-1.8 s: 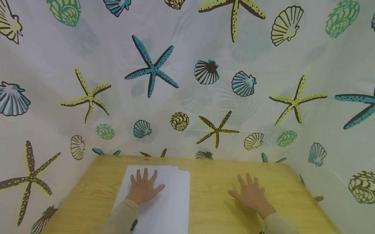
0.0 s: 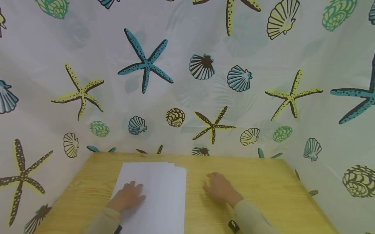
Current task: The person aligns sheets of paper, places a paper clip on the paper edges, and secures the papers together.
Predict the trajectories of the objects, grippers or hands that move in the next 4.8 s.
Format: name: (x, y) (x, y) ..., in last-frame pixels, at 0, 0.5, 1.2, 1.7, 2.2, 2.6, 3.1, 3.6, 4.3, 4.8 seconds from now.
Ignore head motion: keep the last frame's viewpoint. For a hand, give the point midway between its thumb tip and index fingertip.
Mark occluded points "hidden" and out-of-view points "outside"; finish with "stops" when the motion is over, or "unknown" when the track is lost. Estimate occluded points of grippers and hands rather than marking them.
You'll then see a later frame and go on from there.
left hand: (146, 189) (143, 192) (140, 197) (138, 200) stops
right hand: (206, 177) (197, 179) (186, 179) (179, 179) (172, 178) (168, 178) (164, 180) stops

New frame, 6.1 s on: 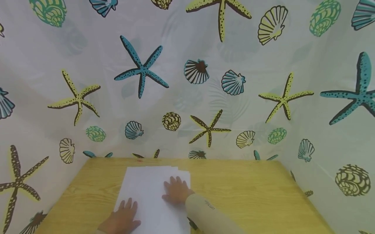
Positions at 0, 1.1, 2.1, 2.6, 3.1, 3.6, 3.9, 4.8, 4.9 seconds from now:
stack of white paper sheets: (154, 200) (158, 199) (160, 199) (164, 199) (167, 199) (170, 199) stops
left hand: (142, 208) (147, 207) (149, 207) (152, 207) (155, 206) (157, 206) (159, 206) stops

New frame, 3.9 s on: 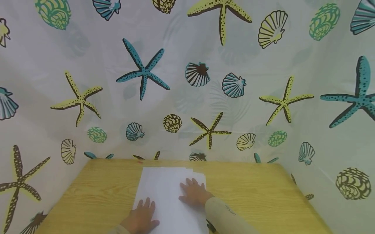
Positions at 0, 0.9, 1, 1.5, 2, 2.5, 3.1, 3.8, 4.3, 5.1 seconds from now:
stack of white paper sheets: (171, 201) (172, 201) (172, 200) (173, 201) (177, 201) (179, 201) (183, 201) (187, 201) (189, 201) (191, 201)
left hand: (159, 208) (161, 208) (161, 208) (161, 208) (165, 208) (167, 208) (171, 208) (175, 209) stops

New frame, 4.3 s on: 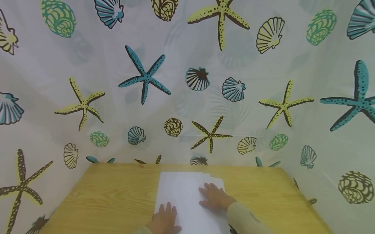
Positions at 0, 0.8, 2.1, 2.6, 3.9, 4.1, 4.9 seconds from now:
left hand: (179, 213) (179, 213) (167, 195) (167, 198) (165, 194) stops
right hand: (200, 191) (202, 191) (213, 193) (212, 193) (208, 192) stops

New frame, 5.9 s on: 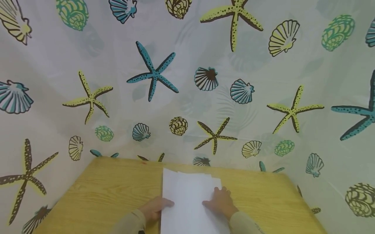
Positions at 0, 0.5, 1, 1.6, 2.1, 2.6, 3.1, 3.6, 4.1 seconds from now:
stack of white paper sheets: (193, 203) (193, 203) (193, 201) (193, 200) (193, 200) (194, 199) (194, 198) (195, 196) (196, 195)
left hand: (175, 200) (175, 202) (175, 201) (175, 199) (175, 197) (176, 197) (175, 196) (176, 195) (177, 192)
right hand: (209, 194) (212, 193) (216, 190) (218, 190) (218, 195) unknown

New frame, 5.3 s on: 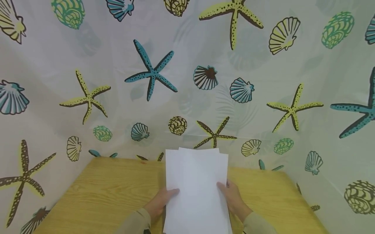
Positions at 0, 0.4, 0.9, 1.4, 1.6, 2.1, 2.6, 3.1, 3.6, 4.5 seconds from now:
stack of white paper sheets: (197, 190) (197, 190) (198, 189) (198, 186) (198, 185) (199, 182) (199, 181) (199, 181) (200, 180) (202, 180)
left hand: (179, 184) (179, 182) (179, 182) (179, 178) (179, 177) (180, 173) (181, 172) (180, 171) (181, 171) (184, 171)
right hand: (220, 178) (220, 178) (221, 176) (221, 174) (222, 173) (222, 172) (223, 170) stops

